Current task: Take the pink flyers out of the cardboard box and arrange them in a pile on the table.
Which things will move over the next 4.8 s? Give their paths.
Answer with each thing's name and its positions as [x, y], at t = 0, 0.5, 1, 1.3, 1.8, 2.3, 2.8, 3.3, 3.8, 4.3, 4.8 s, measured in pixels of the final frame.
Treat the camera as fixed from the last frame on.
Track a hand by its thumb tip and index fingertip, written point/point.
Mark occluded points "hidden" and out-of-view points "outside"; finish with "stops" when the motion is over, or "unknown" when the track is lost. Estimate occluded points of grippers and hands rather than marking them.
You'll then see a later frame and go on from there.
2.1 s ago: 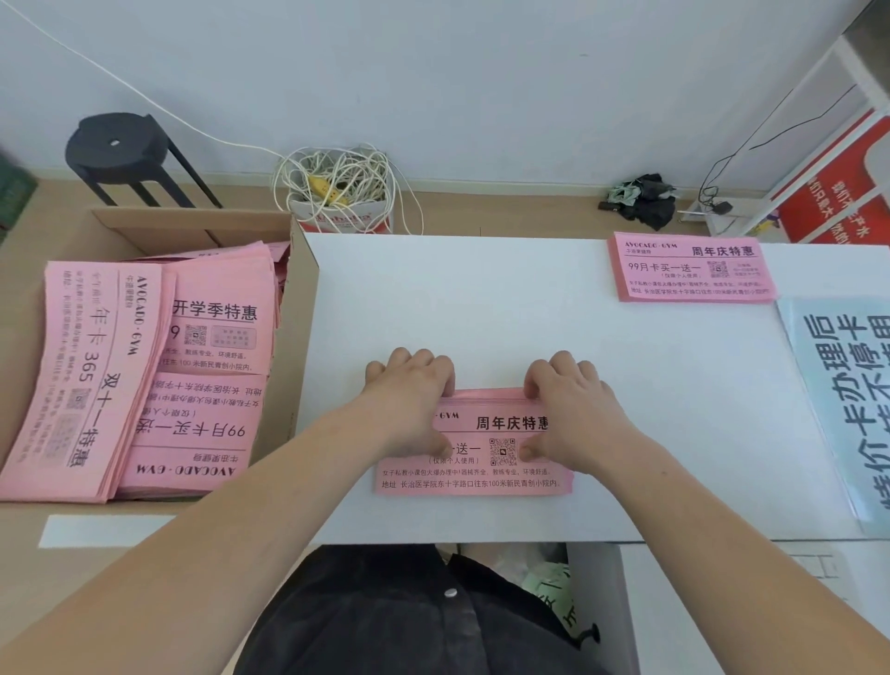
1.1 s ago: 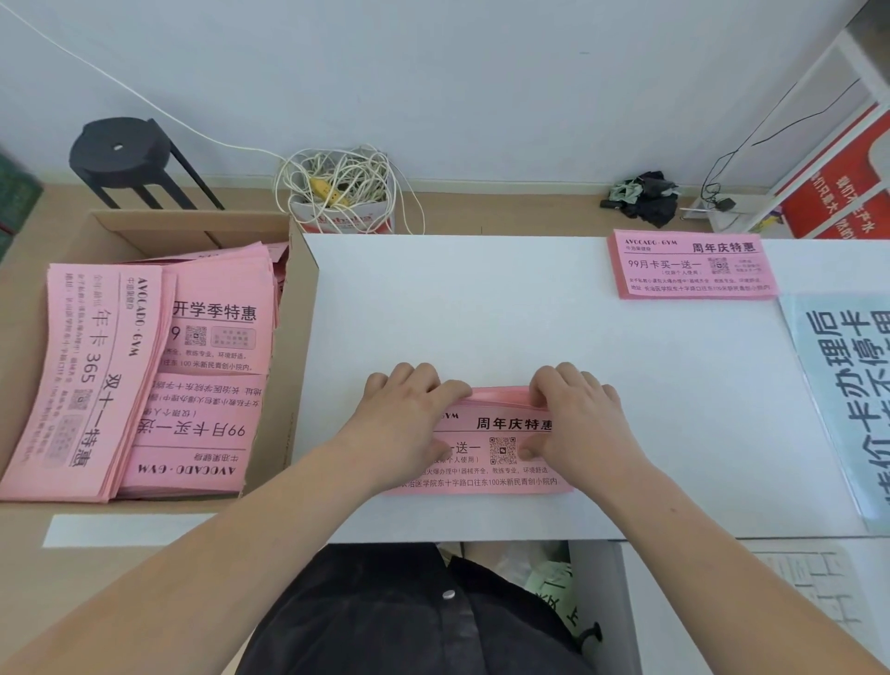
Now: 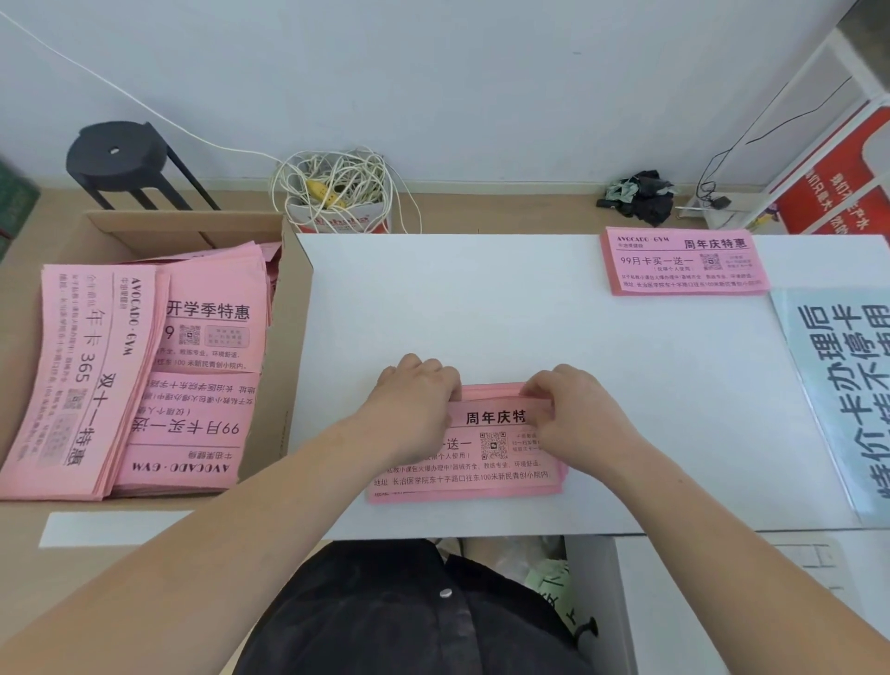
stack of pink anniversary 99 flyers: [469, 444] [469, 435] [459, 444] [457, 447] [480, 420] [487, 412] [485, 417] [480, 412] [524, 322] [654, 276] [661, 285]
left hand: [448, 409]/[456, 392] [444, 394]/[455, 383] [422, 470]/[418, 394] [419, 476]/[414, 427] [403, 445]/[410, 425] [412, 449]/[409, 421] [403, 456]/[412, 394] [384, 438]/[408, 405] [430, 274]/[457, 267] [613, 210]/[630, 193] [636, 225]/[625, 202]
right hand: [536, 410]/[521, 392] [536, 395]/[526, 386] [479, 499]/[475, 387] [480, 515]/[489, 402] [536, 431]/[529, 417] [550, 438]/[537, 397] [542, 439]/[540, 377] [567, 432]/[552, 376] [628, 311]/[602, 300] [772, 250]/[751, 223] [766, 254]/[752, 239]

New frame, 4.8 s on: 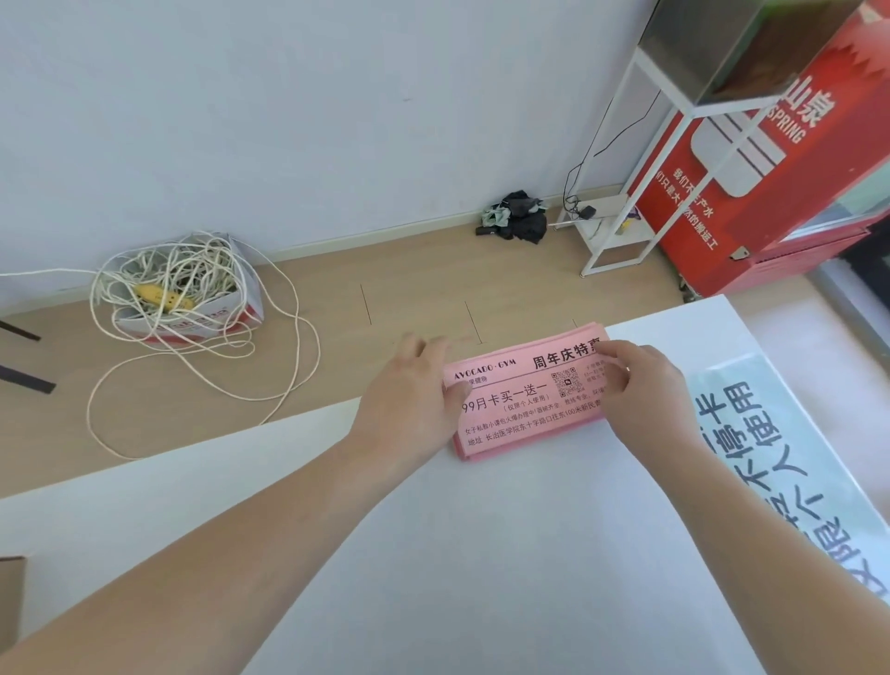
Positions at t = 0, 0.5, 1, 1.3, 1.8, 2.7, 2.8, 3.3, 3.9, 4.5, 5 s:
stack of pink anniversary 99 flyers: [528, 390] [530, 389] [527, 395] [522, 398] [519, 398] [550, 361] stops
left hand: [464, 377]/[449, 343] [489, 451]/[470, 388] [495, 466]/[491, 345] [491, 451]/[491, 348] [495, 466]/[482, 344] outside outside outside outside unknown
right hand: [617, 370]/[600, 347] [565, 435]/[574, 363] [561, 446]/[555, 319] [556, 442]/[526, 325] [559, 449]/[535, 317] outside outside outside outside outside outside

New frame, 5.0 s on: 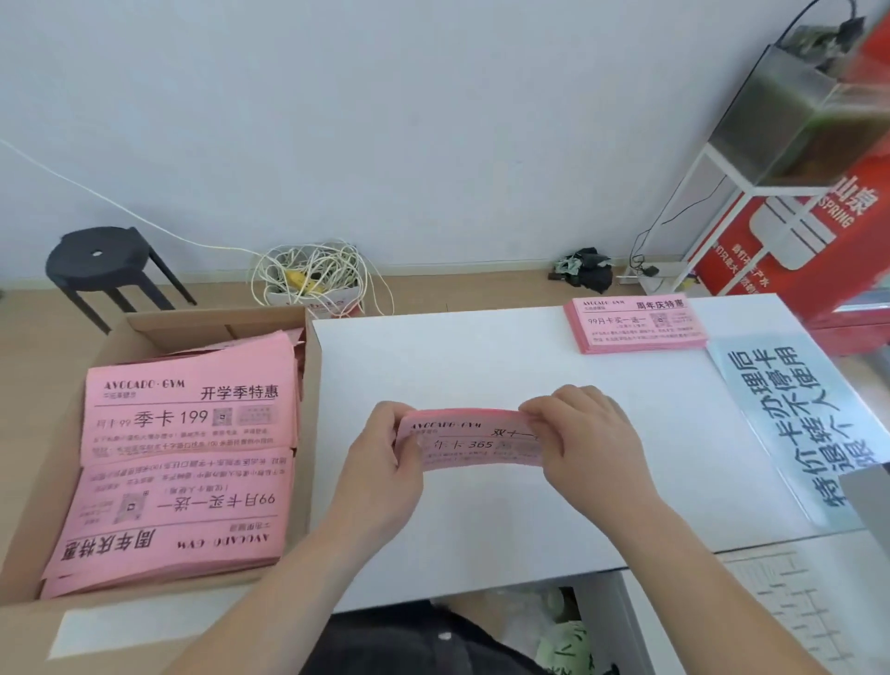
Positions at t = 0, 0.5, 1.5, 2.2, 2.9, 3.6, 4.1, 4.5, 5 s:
stack of pink 365 annual-card flyers: [476, 437] [503, 455] [449, 491] [447, 489] [460, 486] [534, 450] [577, 454] [578, 452] [583, 463]
thin bunch of pink 365 annual-card flyers: hidden hidden hidden hidden hidden [445, 434] [423, 500] [428, 476] [433, 488]
left hand: [409, 437]/[421, 430] [421, 468]/[429, 449] [469, 535]/[467, 490] [432, 513]/[441, 479] [433, 501]/[412, 488] [394, 413]/[401, 410] [439, 411]/[454, 371] [437, 519]/[414, 464] [388, 515]/[379, 469]
right hand: [550, 427]/[528, 417] [571, 450]/[560, 426] [478, 455]/[478, 504] [452, 459]/[484, 506] [476, 461]/[496, 501] [558, 409]/[566, 434] [526, 450]/[529, 465] [506, 442]/[529, 459] [448, 519]/[450, 481]

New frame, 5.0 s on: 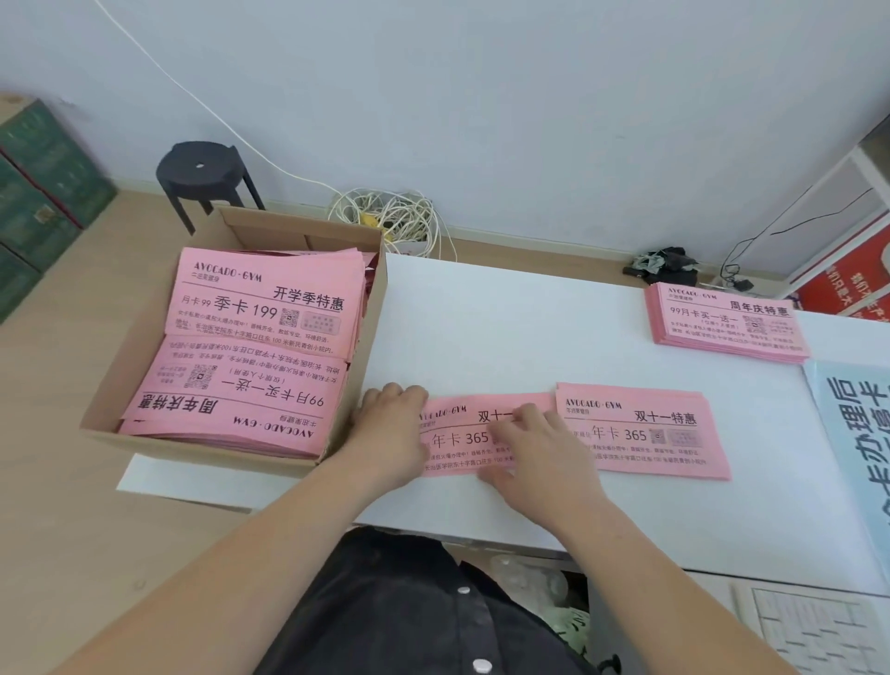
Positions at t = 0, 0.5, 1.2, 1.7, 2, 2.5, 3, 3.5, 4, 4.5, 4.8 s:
thin bunch of pink 365 annual-card flyers: [470, 433] [484, 433] [481, 438] [492, 433] [478, 434] [479, 432] [453, 377] [479, 423] [493, 432] [512, 421] [505, 412]
left hand: [421, 446]/[421, 402] [441, 438]/[442, 456] [420, 433]/[429, 444] [467, 442]/[450, 462] [407, 428]/[414, 434] [462, 446]/[446, 430] [431, 352]/[441, 356] [474, 390]/[465, 366] [452, 347]/[444, 326] [483, 404]/[496, 427] [467, 439]/[473, 451]
right hand: [480, 464]/[488, 431] [475, 440]/[479, 437] [536, 425]/[535, 455] [472, 432]/[503, 456] [525, 430]/[527, 450] [517, 426]/[522, 452] [531, 377]/[540, 395] [554, 442]/[550, 423] [537, 440]/[528, 410] [570, 414]/[545, 417] [512, 459]/[505, 436]

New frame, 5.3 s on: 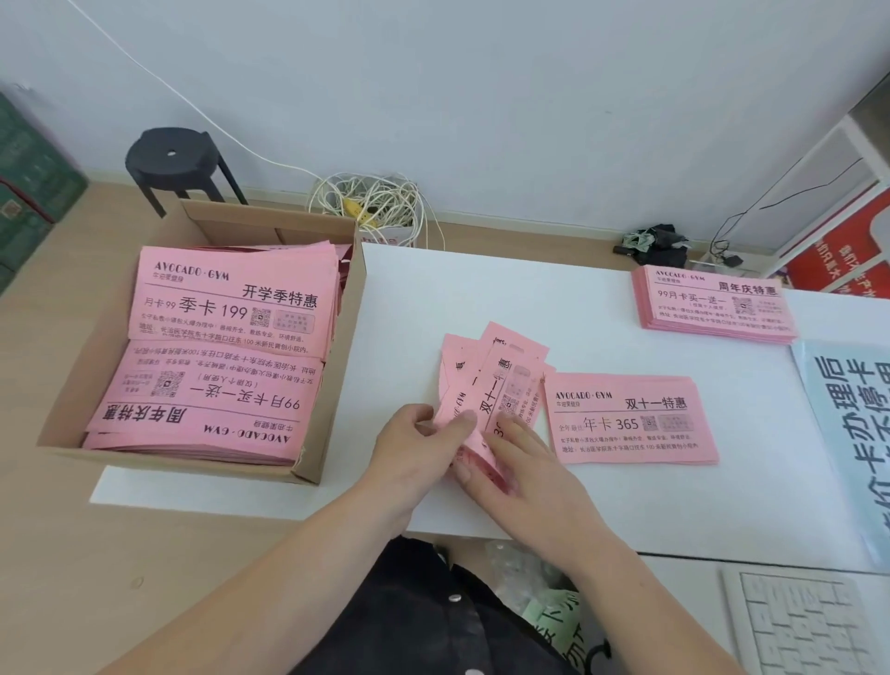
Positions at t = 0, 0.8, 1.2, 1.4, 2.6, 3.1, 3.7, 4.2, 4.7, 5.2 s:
stack of pink 365 annual-card flyers: [630, 419] [630, 419] [630, 419] [630, 419] [632, 414] [625, 409] [628, 417] [623, 412] [639, 365] [623, 365]
thin bunch of pink 365 annual-card flyers: [491, 397] [479, 378] [469, 408] [472, 397] [627, 412] [622, 409] hidden hidden hidden hidden
left hand: [467, 409]/[449, 413] [404, 388]/[419, 383] [404, 426]/[419, 409] [419, 425]/[432, 418] [567, 388]/[571, 363] [571, 410]/[558, 375] [569, 412]/[568, 377] [558, 408]/[582, 393] [554, 360]/[581, 348] [544, 357]/[576, 322]
right hand: [461, 463]/[466, 448] [524, 374]/[526, 305] [512, 411]/[502, 375] [509, 409]/[499, 366] [704, 409]/[717, 363] [674, 416]/[701, 391] [661, 418]/[666, 400] [681, 422]/[720, 372] [680, 384]/[694, 371] [680, 390]/[692, 341]

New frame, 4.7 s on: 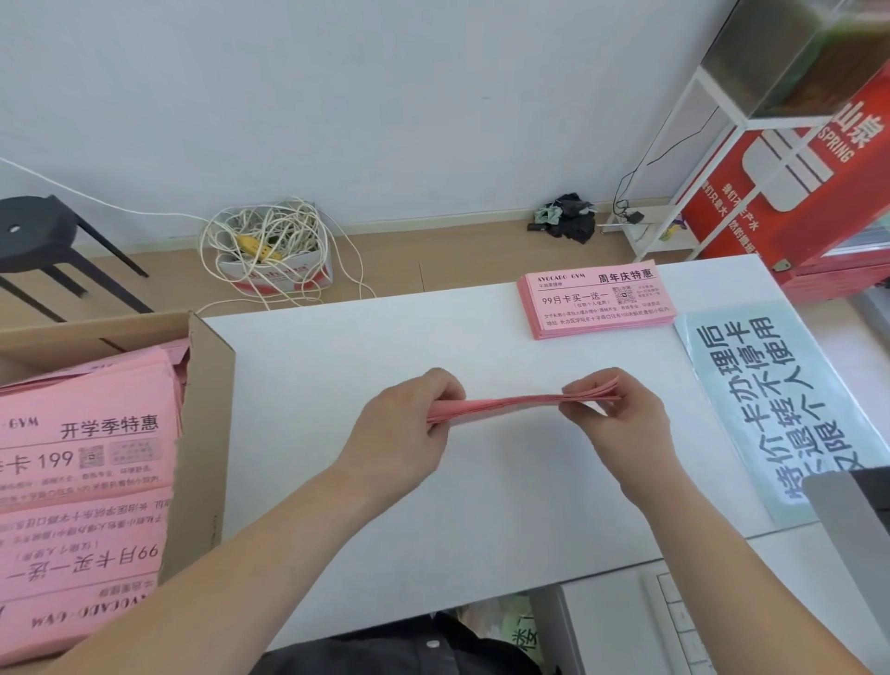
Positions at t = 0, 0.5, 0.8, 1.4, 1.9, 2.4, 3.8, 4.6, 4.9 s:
stack of pink 365 annual-card flyers: [517, 405] [505, 407] [508, 407] [507, 404] [508, 412] [501, 406] [587, 383] [588, 382] [604, 367]
left hand: [434, 419]/[457, 402] [426, 415]/[449, 372] [428, 423]/[454, 380] [424, 425]/[459, 382] [434, 426]/[447, 377] [421, 431]/[429, 413] [550, 428]/[541, 342] [551, 435]/[534, 390] [569, 407]/[553, 373]
right hand: [566, 408]/[574, 394] [571, 410]/[569, 361] [572, 413]/[570, 370] [564, 418]/[568, 366] [571, 420]/[570, 380] [567, 422]/[566, 378] [607, 425]/[643, 356] [615, 417]/[632, 371] [637, 398]/[645, 366]

